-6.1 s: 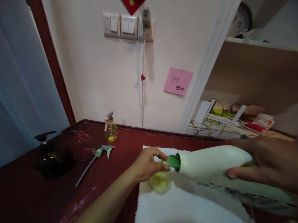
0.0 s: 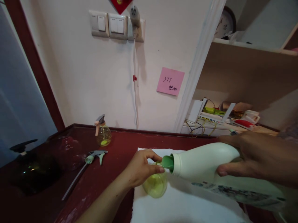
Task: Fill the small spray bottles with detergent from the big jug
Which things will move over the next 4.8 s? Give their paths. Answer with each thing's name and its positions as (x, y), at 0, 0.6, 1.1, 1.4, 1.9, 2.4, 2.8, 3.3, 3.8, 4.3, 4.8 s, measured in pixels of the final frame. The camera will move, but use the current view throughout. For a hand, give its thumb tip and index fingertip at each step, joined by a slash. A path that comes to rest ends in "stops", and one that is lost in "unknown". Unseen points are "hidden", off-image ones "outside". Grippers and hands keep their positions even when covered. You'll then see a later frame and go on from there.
large pale green detergent jug: (220, 171) (220, 171) (221, 171) (221, 171) (221, 171) (221, 172) (221, 172) (221, 172) (221, 172) (221, 172) (227, 173)
right hand: (217, 171)/(216, 156) (216, 169)/(216, 157) (217, 168)/(218, 157) (216, 168)/(218, 157) (215, 167)/(220, 157) (217, 170)/(220, 158) (215, 168)/(225, 160) stops

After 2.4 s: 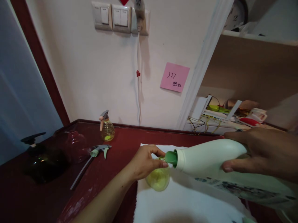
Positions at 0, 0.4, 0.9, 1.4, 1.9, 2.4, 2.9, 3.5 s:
large pale green detergent jug: (225, 168) (225, 168) (225, 168) (226, 168) (225, 169) (222, 168) (219, 168) (184, 145)
small clear yellow bottle: (158, 177) (158, 177) (158, 176) (158, 176) (158, 176) (157, 175) (153, 172) (152, 170)
left hand: (169, 165)/(166, 158) (169, 165)/(166, 158) (169, 166)/(166, 158) (170, 166)/(167, 159) (170, 166)/(167, 158) (171, 165)/(168, 158) (168, 161)/(166, 156) (165, 160)/(163, 154)

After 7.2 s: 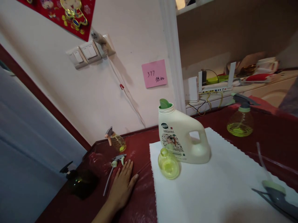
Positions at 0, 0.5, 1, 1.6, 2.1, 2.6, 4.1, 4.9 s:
small clear yellow bottle: (169, 165) (169, 165) (166, 161) (168, 165) (199, 191) (200, 190) (197, 193) (197, 197)
gray and green trigger spray head with tube: (278, 199) (278, 199) (278, 199) outside hidden hidden (190, 170) (182, 167)
left hand: (136, 174)/(133, 162) (131, 180)/(131, 167) (173, 168)/(159, 148) (175, 172)/(162, 152) outside/(189, 171) (210, 222)/(190, 171) outside/(191, 174) (196, 178)/(187, 169)

